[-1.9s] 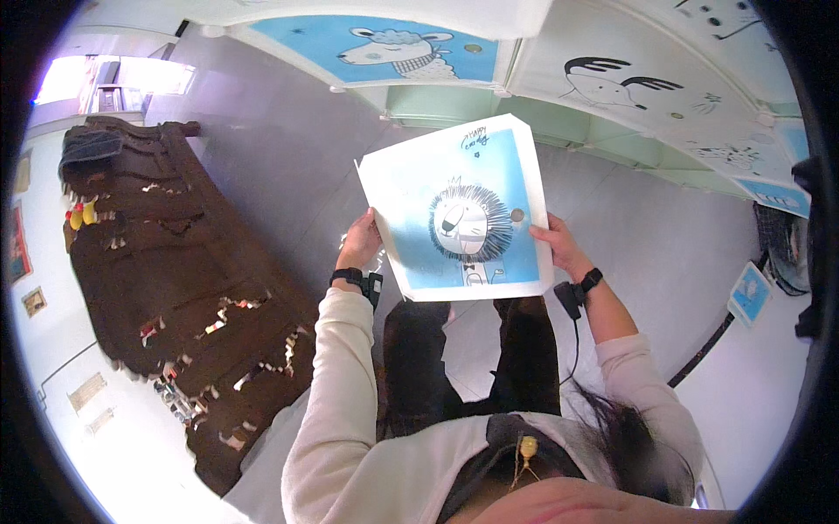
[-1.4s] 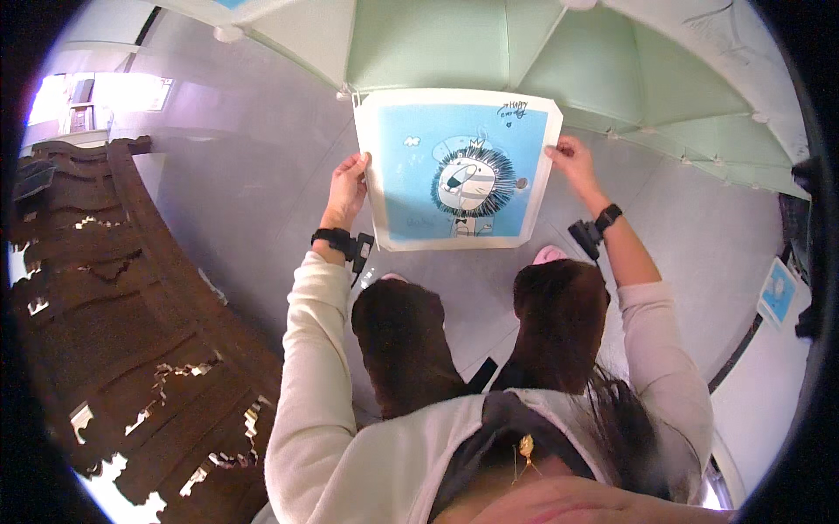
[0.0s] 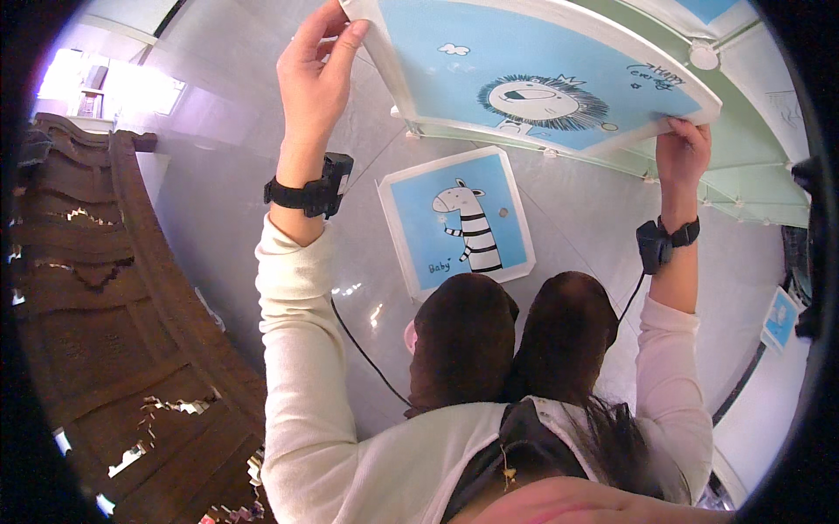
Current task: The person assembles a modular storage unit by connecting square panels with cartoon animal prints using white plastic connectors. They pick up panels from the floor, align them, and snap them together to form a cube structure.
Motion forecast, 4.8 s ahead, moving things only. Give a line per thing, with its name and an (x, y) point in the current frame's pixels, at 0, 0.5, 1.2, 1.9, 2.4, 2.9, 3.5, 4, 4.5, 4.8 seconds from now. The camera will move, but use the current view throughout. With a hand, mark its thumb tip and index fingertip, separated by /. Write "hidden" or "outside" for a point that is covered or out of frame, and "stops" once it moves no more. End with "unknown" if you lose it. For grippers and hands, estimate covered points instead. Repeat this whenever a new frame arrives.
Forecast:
blue lion panel: (524, 81) (517, 78) (518, 79) (519, 88) (510, 80) (512, 79) (517, 77) (479, 97) stops
blue zebra panel: (458, 223) (458, 223) (458, 223) (458, 223) (458, 223) (458, 223) (458, 223) (458, 223) (460, 230) (479, 237)
left hand: (358, 29)/(344, 4) (358, 25)/(347, 7) (360, 23)/(347, 6) (370, 30)/(358, 26) (332, 29)/(309, 24) outside outside (342, 90)/(311, 69) (398, 244)/(392, 239) (414, 247)/(417, 233)
right hand: (675, 123)/(681, 97) (660, 115)/(665, 94) (660, 115)/(665, 97) (686, 118)/(668, 100) (663, 95)/(641, 96) (665, 95)/(641, 87) (669, 91)/(647, 93) (656, 136)/(639, 134) (524, 246)/(523, 242) (545, 261)/(543, 246)

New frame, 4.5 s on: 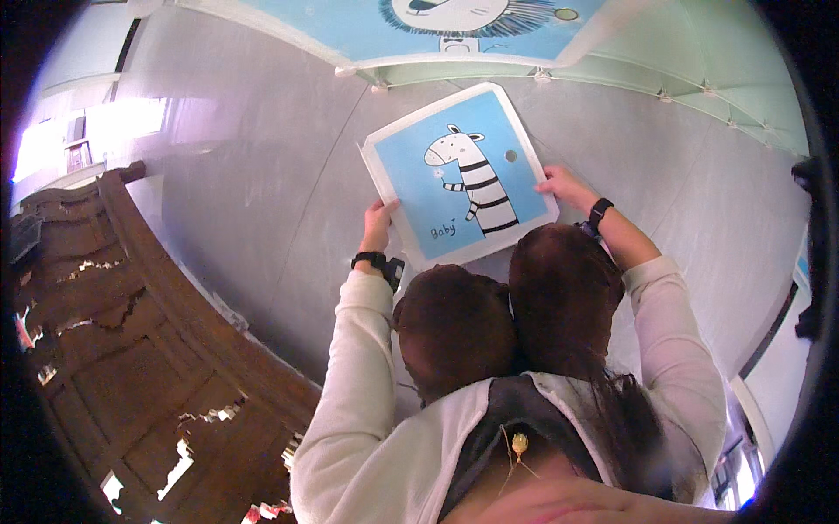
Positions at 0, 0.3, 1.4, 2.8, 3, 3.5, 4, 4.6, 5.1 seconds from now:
blue zebra panel: (460, 178) (478, 185) (751, 78) (734, 67) (724, 65) (727, 67) (726, 62) (714, 59) (671, 45)
left hand: (398, 206)/(392, 201) (407, 208)/(409, 192) unknown
right hand: (536, 185)/(535, 180) (562, 201)/(557, 183) (766, 99)/(761, 83) (767, 98)/(761, 82) (760, 99)/(755, 86) (765, 100)/(762, 86) (765, 97)/(759, 88) (758, 94)/(752, 87) (760, 91)/(753, 80)

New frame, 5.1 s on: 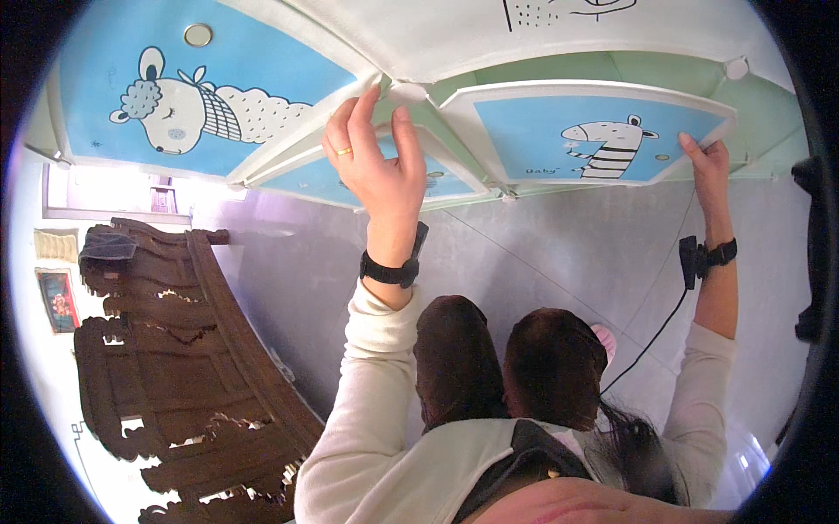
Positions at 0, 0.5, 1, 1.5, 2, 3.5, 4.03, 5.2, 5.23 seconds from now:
left hand: (401, 114)/(373, 88) (436, 107)/(384, 84) (429, 118)/(391, 87) (425, 142)/(390, 91) (616, 430)/(628, 397) unknown
right hand: (683, 134)/(685, 123) (682, 135)/(683, 124) (681, 128)/(684, 117) (687, 155)/(714, 151) (637, 480)/(636, 474) unknown

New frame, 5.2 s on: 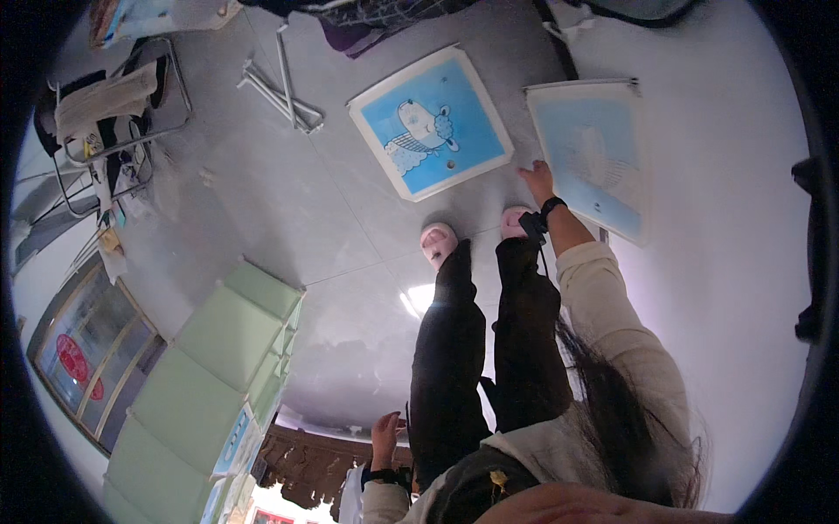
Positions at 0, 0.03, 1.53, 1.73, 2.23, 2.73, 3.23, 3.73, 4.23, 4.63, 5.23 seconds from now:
blue cat panel: hidden hidden (390, 401) (380, 418) (343, 463) (320, 455) (308, 446) (327, 377) (316, 353) (316, 359) (267, 369)
blue sheep panel: (430, 126) (430, 126) (382, 436) (374, 461) (341, 499) (312, 487) (301, 473) (327, 411) (345, 371) (335, 383) (335, 383)
left hand: (394, 413)/(399, 411) (394, 409)/(399, 407) (315, 467)/(301, 458) (330, 495)/(323, 490) outside/(338, 523) (309, 511)/(306, 510) (296, 487)/(294, 484) (301, 414)/(302, 406) (317, 371)/(312, 366) (294, 414)/(282, 407) (265, 421)/(262, 419)
right hand: (516, 167)/(537, 157) (510, 164)/(532, 152) (412, 496)/(415, 492) outside outside (290, 505)/(294, 497) (296, 488)/(292, 483) (302, 443)/(292, 441) (296, 411)/(286, 413) (289, 420)/(283, 419) (260, 435)/(256, 440)

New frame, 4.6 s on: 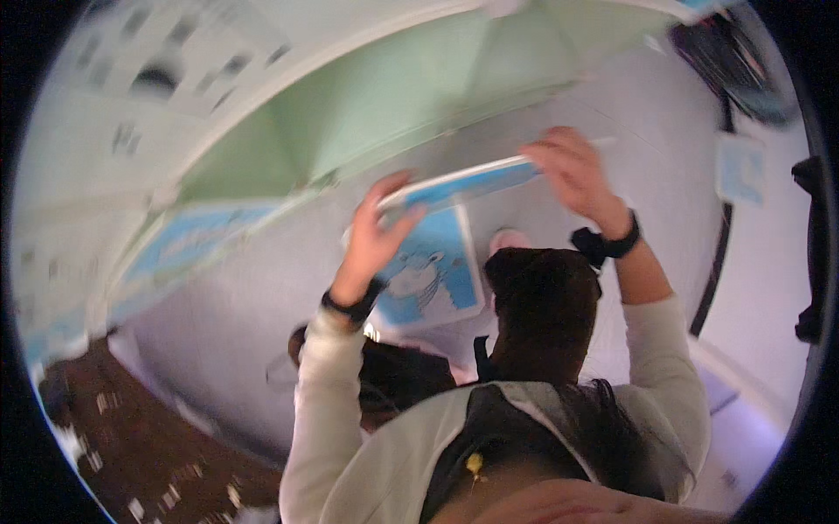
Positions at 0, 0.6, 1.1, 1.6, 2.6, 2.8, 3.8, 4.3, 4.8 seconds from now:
blue cat panel: (465, 183) (379, 116) (362, 108) (367, 103) (377, 109) (364, 113) (360, 119) (354, 113) (396, 88)
left hand: (414, 219)/(398, 180) (266, 191)/(258, 182) (255, 186)/(249, 181) (257, 183)/(250, 178) (265, 167)/(257, 168) (241, 186)/(229, 180) (178, 203)/(164, 179) (251, 223)/(229, 204) (320, 180)/(314, 172)
right hand: (543, 163)/(526, 149) (434, 91)/(385, 84) (380, 87)/(326, 87) (378, 84)/(320, 87) (349, 83)/(330, 73) (345, 85)/(326, 75) (332, 87)/(296, 81) (429, 59)/(418, 30) (489, 59)/(487, 27)

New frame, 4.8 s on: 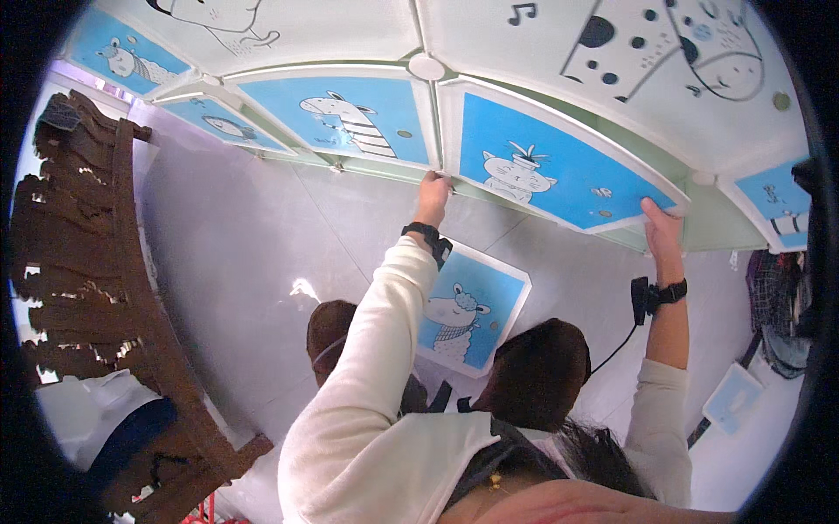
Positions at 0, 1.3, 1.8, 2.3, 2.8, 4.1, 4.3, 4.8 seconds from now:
blue cat panel: (544, 164) (547, 158) (539, 150) (549, 165) (529, 181) stops
blue sheep panel: (463, 310) (463, 310) (463, 310) (463, 310) (463, 301) (631, 265) (628, 256) (632, 250)
left hand: (446, 182)/(442, 172) (433, 86)/(409, 58) (426, 96)/(410, 54) (400, 82)/(402, 51) (405, 258)/(403, 249) (636, 209)/(658, 218) (642, 203)/(663, 212) (651, 204)/(669, 209)
right hand: (644, 199)/(654, 176) (697, 194)/(675, 189) (693, 188)/(675, 187) (699, 184)/(688, 175) (544, 298)/(543, 298) (689, 310)/(701, 296) (688, 298)/(698, 285) (697, 290)/(712, 273)

